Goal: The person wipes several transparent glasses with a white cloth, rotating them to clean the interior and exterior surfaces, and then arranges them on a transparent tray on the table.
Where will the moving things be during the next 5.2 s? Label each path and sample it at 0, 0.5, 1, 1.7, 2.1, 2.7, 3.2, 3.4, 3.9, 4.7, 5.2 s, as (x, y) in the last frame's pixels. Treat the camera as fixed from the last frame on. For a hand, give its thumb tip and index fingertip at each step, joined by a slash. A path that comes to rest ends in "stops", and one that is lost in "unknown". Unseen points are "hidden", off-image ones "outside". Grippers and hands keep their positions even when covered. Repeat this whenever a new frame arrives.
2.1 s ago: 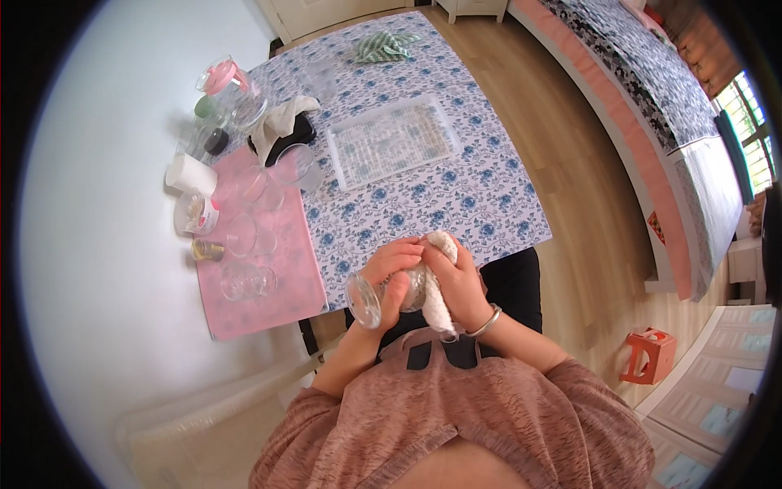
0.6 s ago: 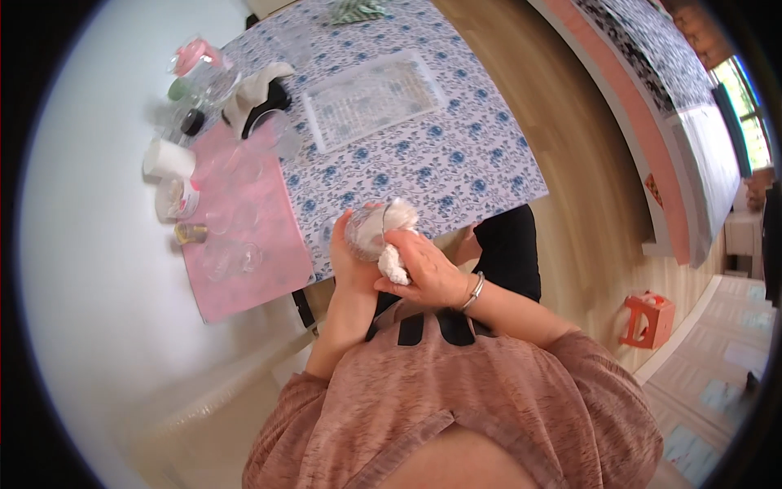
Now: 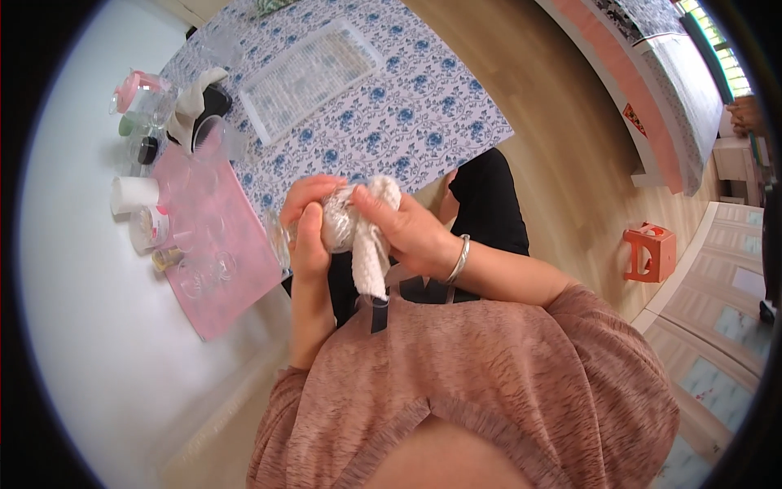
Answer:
footed textured glass goblet: (328, 222) (338, 203) (344, 205) (344, 201) (347, 213) (350, 206) (343, 229) (346, 219) (333, 207) (378, 224) (373, 239)
white wiping cloth: (371, 235) (376, 207) (396, 223) (389, 233) (375, 213) (391, 228) (392, 239) (394, 235) (396, 213) (417, 204) (372, 219)
left hand: (312, 207)/(332, 189) (295, 185)/(356, 170) (328, 193)/(339, 164) (350, 208)/(335, 179) (308, 199)/(364, 185) (342, 209)/(360, 188) (341, 217)/(348, 185) (368, 225)/(357, 181) (349, 221)/(322, 181) (398, 256)/(370, 187) (391, 255)/(367, 203)
right hand: (356, 192)/(342, 203) (355, 236)/(361, 213) (376, 182)/(367, 188) (374, 204)/(372, 200) (369, 243)/(366, 226) (377, 204)/(374, 204) (379, 202)/(372, 207) (393, 182)/(376, 192) (393, 185)/(389, 190) (412, 139)/(376, 160) (361, 224)/(361, 206)

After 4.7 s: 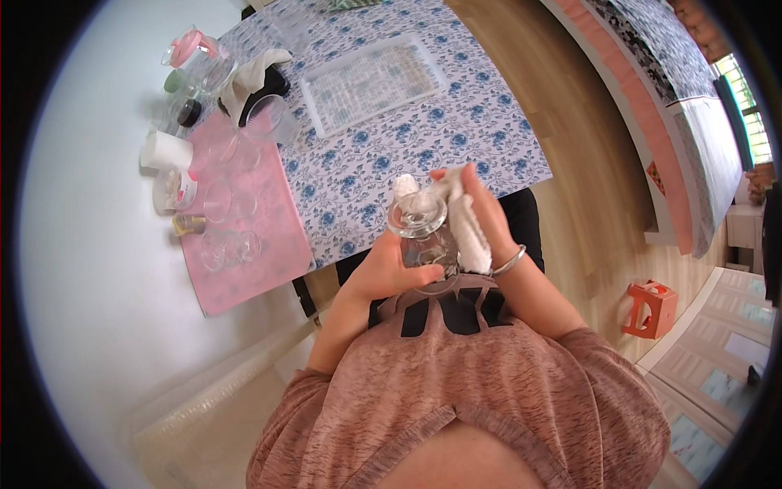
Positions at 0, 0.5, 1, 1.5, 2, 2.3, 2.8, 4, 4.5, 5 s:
footed textured glass goblet: (424, 235) (415, 248) (422, 238) (405, 211) (419, 213) (426, 211) (436, 262) (414, 215) (423, 244) (440, 253)
white wiping cloth: (463, 224) (422, 229) (464, 226) (456, 212) (428, 241) (434, 225) (393, 246) (455, 229) (400, 198) (434, 179)
left hand: (440, 268)/(421, 199) (426, 267)/(412, 213) (435, 264)/(407, 204) (433, 235)/(387, 195) (431, 241)/(389, 179) (436, 247)/(396, 187) (405, 257)/(429, 217) (367, 202)/(425, 196) (405, 230)/(436, 231) (423, 236)/(439, 235)
right hand: (472, 163)/(433, 175) (410, 231)/(413, 214) (448, 164)/(439, 191) (483, 159)/(455, 177) (415, 211)/(405, 199) (429, 187)/(417, 185) (437, 232)/(414, 229) (453, 172)/(423, 184) (417, 199)/(411, 173) (436, 174)/(449, 182)

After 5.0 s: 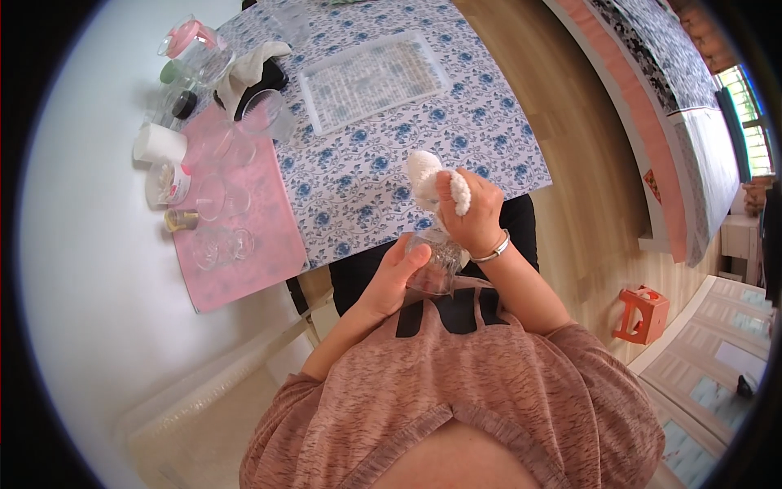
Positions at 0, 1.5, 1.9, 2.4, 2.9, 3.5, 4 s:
footed textured glass goblet: (437, 259) (389, 213) (395, 219) (383, 228) (384, 218) (362, 207) (337, 179)
white wiping cloth: (434, 183) (428, 243) (421, 240) (403, 240) (404, 236) (412, 222) (373, 162)
left hand: (420, 241)/(437, 239) (375, 230)/(380, 177) (376, 210)/(397, 194) (357, 209)/(390, 198) (369, 211)/(390, 195) (356, 197)/(379, 196) (306, 186)/(350, 158)
right hand: (436, 179)/(449, 187) (417, 230)/(399, 216) (398, 273)/(392, 244) (389, 275)/(381, 247) (391, 271)/(378, 242) (390, 242)/(402, 228) (366, 201)/(349, 188)

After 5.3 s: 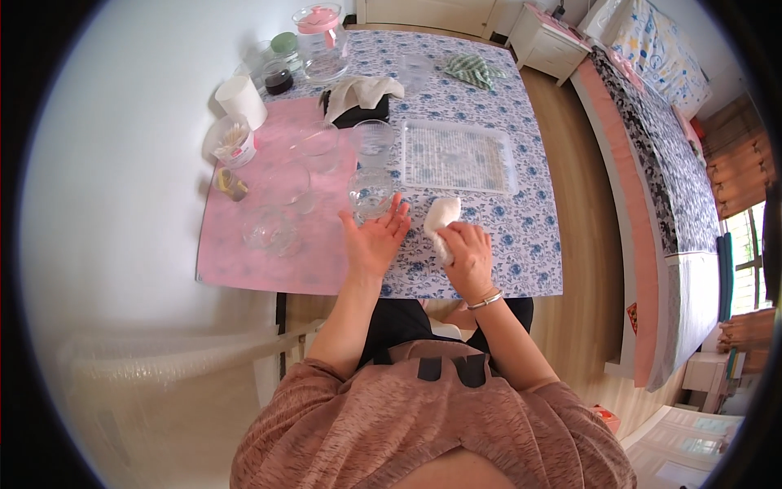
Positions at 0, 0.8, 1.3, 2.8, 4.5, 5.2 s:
white wiping cloth: (441, 224) (442, 210) (407, 244) (338, 237) stops
transparent rectangular tray: (458, 156) (458, 156) (458, 156) (465, 166) (489, 166) (489, 166)
ribbed clear glass tumbler: (373, 144) (373, 144) (373, 144) (373, 144) (429, 124) (469, 160)
left hand: (342, 209)/(390, 197) (434, 233)/(435, 220) (389, 251)/(386, 232) (437, 224)/(439, 200) (447, 140)/(411, 116) (457, 176)/(431, 151)
right hand: (450, 246)/(443, 230) (436, 264)/(432, 246) (396, 277)/(396, 262) (483, 208)/(483, 203) (420, 159)/(441, 116) (465, 177)/(481, 153)

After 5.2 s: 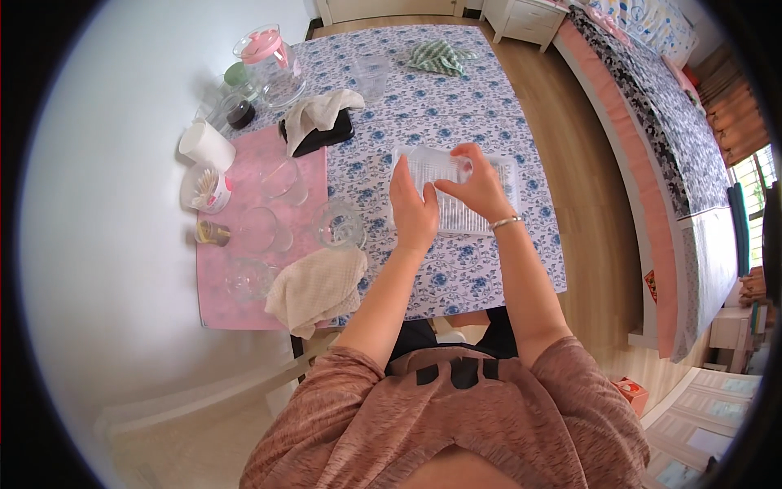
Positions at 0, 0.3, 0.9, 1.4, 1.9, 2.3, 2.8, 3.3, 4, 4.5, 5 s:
ribbed clear glass tumbler: (437, 169) (417, 159) (406, 156) (398, 146) stops
wide clear glass: (285, 182) (285, 182) (285, 182) (285, 182) (285, 182) (290, 182) (296, 181) (403, 176) (411, 180) (400, 180) (400, 180)
left hand: (431, 184)/(400, 162) (419, 193)/(394, 159) (413, 200)/(393, 170) (415, 227)/(405, 195) (351, 270)/(347, 257) (293, 198)/(269, 172) (306, 177)/(283, 142) (409, 192)/(403, 130) (421, 197)/(406, 147) (344, 207)/(314, 158) (292, 231)/(266, 196)
right hand: (440, 184)/(455, 153) (418, 171)/(420, 136) (403, 172)/(418, 129) (429, 210)/(437, 184) (424, 213)/(419, 205) (383, 190)/(380, 180) (345, 182)/(345, 174) (393, 200)/(399, 156) (410, 203)/(416, 169) (441, 201)/(441, 185) (325, 234)/(319, 218)

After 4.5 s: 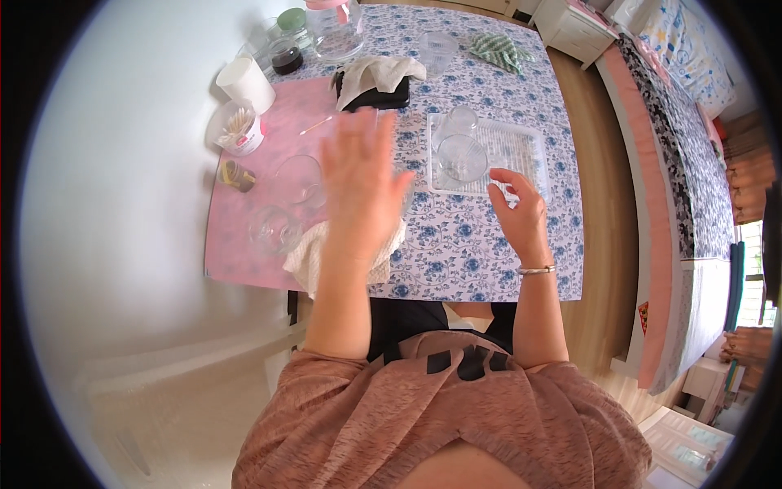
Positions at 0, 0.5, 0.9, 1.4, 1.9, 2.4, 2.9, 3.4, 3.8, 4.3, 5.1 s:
tall clear glass: (302, 182) (306, 179) (299, 162) (521, 141) (526, 136) (502, 129) stops
clear glass tumbler: (437, 53) (437, 53) (437, 53) (437, 53) (437, 53) (437, 53) (437, 53) (437, 53) (424, 47) (442, 35) (537, 162)
left hand: (403, 172)/(388, 115) (328, 188)/(307, 147) (316, 166)/(298, 131) (514, 148)/(479, 115) (519, 194)/(509, 155) (503, 198)/(498, 164) (517, 157)/(511, 119) (425, 62)/(419, 48) (416, 63)/(410, 52) (423, 34)/(432, 62) (533, 185)/(523, 142)
right hand: (493, 189)/(496, 173) (380, 195)/(378, 177) (367, 184)/(367, 163) (526, 153)/(528, 120) (500, 149)/(533, 122) (482, 147)/(510, 117) (514, 138)/(529, 109) (446, 65)/(446, 45) (415, 65)/(439, 30) (432, 41)/(459, 19) (519, 183)/(533, 155)

